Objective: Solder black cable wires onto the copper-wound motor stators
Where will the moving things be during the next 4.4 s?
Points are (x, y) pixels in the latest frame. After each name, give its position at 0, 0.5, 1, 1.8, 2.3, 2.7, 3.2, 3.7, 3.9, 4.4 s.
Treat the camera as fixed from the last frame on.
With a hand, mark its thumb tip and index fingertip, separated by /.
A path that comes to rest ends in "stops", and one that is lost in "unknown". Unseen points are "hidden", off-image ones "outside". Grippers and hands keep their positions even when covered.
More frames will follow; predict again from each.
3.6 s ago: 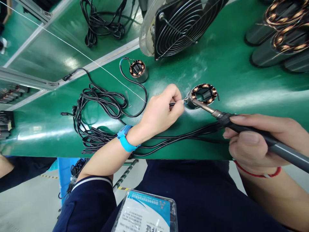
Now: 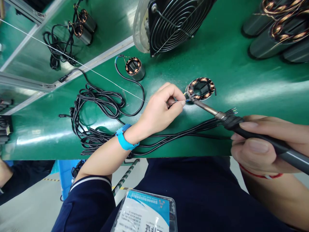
soldering iron: (256, 135) (258, 123) (260, 107) (210, 95) (218, 96) (215, 94) (216, 93) (229, 104) (215, 107) (220, 96)
copper-wound stator: (200, 90) (200, 90) (200, 90) (195, 97) (199, 98) (196, 101) (201, 109) (204, 108) (205, 107) (203, 101)
black cable: (94, 105) (93, 106) (88, 106) (74, 103) (79, 98) (80, 99) (81, 99) (80, 101) (80, 102) (66, 101)
solder wire: (94, 71) (93, 71) (89, 70) (68, 72) stops
left hand: (183, 101)/(180, 105) (185, 100)/(181, 104) (182, 101)/(182, 103) (177, 91)/(170, 99) (192, 91)/(179, 98) (180, 95)/(175, 99) (191, 95)/(183, 100) (189, 102)/(182, 104) (183, 96)/(178, 105) (178, 94)/(176, 104)

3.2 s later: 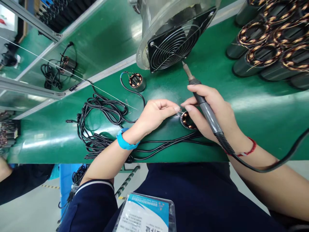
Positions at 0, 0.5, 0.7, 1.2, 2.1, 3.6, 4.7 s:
soldering iron: (204, 106) (212, 116) (203, 117) (206, 109) (224, 113) hidden hidden
copper-wound stator: (189, 120) (189, 119) (190, 119) (186, 116) (122, 43) (63, 51) (63, 51)
black cable: (99, 113) (97, 114) (97, 114) (85, 113) (86, 116) outside (35, 67)
black cable: (113, 110) (113, 110) (113, 110) (113, 110) (113, 110) (16, 21) (61, 60)
black cable: hidden hidden hidden hidden hidden (115, 146) (111, 139)
left hand: (183, 107)/(177, 110) (183, 112)/(177, 114) (178, 107)/(174, 115) (173, 105)/(173, 114) (130, 55)/(129, 54) outside (87, 143)/(94, 130)
right hand: (187, 107)/(186, 87) (194, 116)/(191, 95) (184, 120)/(183, 99) (191, 109)/(189, 91) (205, 109)/(205, 88) unknown

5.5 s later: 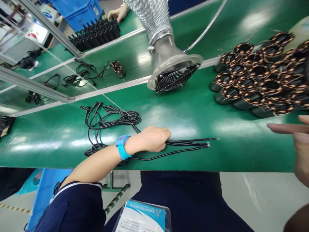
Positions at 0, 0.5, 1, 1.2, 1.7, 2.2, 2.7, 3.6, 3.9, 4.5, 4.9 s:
soldering iron: hidden (241, 97) (194, 127) (195, 124) (199, 120) (204, 117) (215, 119) (297, 125) (285, 126) (261, 126) (227, 121)
copper-wound stator: (223, 96) (226, 96) (182, 126) (183, 125) (188, 124) (192, 122) (198, 117) stops
solder wire: (104, 95) (104, 95) (98, 85) (103, 92) (116, 87) (116, 87) (116, 87) (116, 87) (116, 87) (131, 81) (119, 88)
left hand: (163, 142)/(164, 141) (170, 137)/(172, 133) (168, 115)/(170, 114) (172, 121)/(169, 127) (181, 123)/(176, 126) (186, 127)/(182, 130) (179, 135)/(179, 133) (185, 131)/(178, 133) (193, 123)/(183, 120) (232, 120)/(213, 121) (204, 123)/(193, 126)

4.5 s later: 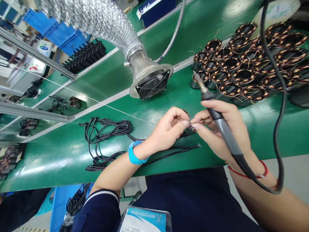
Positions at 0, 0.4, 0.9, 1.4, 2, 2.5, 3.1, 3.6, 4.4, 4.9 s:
soldering iron: (220, 121) (195, 121) (203, 133) (198, 133) (203, 133) (198, 133) (198, 132) (194, 127) (181, 120) (203, 141)
copper-wound stator: (186, 120) (186, 120) (186, 120) (186, 120) (186, 120) (186, 120) (186, 120) (186, 120) (175, 120) (179, 118)
solder wire: (101, 103) (97, 108) (102, 105) (111, 108) (112, 108) (113, 108) (113, 108) (109, 107) (110, 103) (111, 112)
left hand: (196, 120)/(185, 121) (178, 125)/(171, 128) (164, 116)/(163, 119) (164, 115)/(164, 119) (164, 114)/(164, 118) (164, 114)/(164, 118) (164, 114)/(164, 118) (164, 114)/(164, 116) (166, 118)/(165, 121) (167, 125)/(166, 127)
right hand: (191, 125)/(200, 104) (176, 124)/(178, 108) (189, 130)/(190, 123) (189, 133)/(189, 126) (189, 133)/(194, 127) (188, 132)/(190, 126) (187, 131)/(188, 120) (178, 122)/(174, 107) (169, 119)/(166, 106) (194, 139)/(192, 129)

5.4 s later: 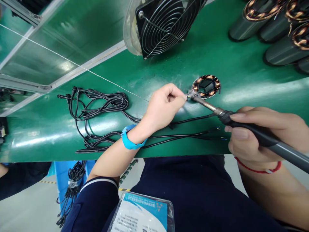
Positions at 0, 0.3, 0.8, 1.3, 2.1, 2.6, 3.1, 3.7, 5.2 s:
soldering iron: (251, 130) (248, 130) (258, 127) (232, 105) (228, 102) (227, 105) (218, 95) (250, 137) hidden
copper-wound stator: (205, 88) (205, 88) (205, 88) (201, 88) (203, 87) (201, 87) (199, 86) (201, 87) (201, 87)
solder wire: (97, 74) (97, 75) (97, 76) (98, 75) (101, 40) (95, 51) (92, 63) (100, 71) (99, 71)
left hand: (181, 99)/(181, 100) (182, 98)/(181, 100) (182, 98)/(181, 100) (183, 97)/(181, 99) (188, 95)/(189, 98) (179, 99)/(182, 103) (174, 94)/(178, 97) (180, 98)/(180, 101) (178, 97)/(181, 101)
right hand: (223, 126)/(232, 112) (221, 126)/(230, 111) (230, 124)/(241, 104) (206, 99)/(210, 71) (197, 95)/(208, 67) (199, 101)/(198, 77) (194, 94)/(195, 66) (219, 132)/(220, 124) unknown

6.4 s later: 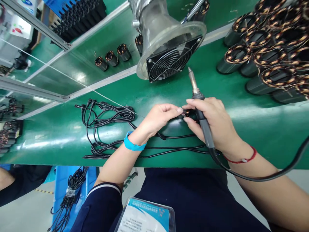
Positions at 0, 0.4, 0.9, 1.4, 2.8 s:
soldering iron: (203, 119) (205, 114) (216, 107) (219, 101) (237, 103)
copper-wound stator: (190, 114) (189, 113) (165, 106) stops
copper-wound stator: (101, 63) (101, 63) (88, 66) (101, 71) (99, 64)
left hand: (183, 109)/(179, 115) (184, 113)/(182, 120) (89, 60)/(86, 59) (98, 68)/(93, 60) (99, 61)/(103, 57)
right hand: (185, 117)/(183, 102) (188, 110)/(187, 97) (198, 106)/(196, 91) (203, 98)/(200, 84) (220, 95)/(218, 81)

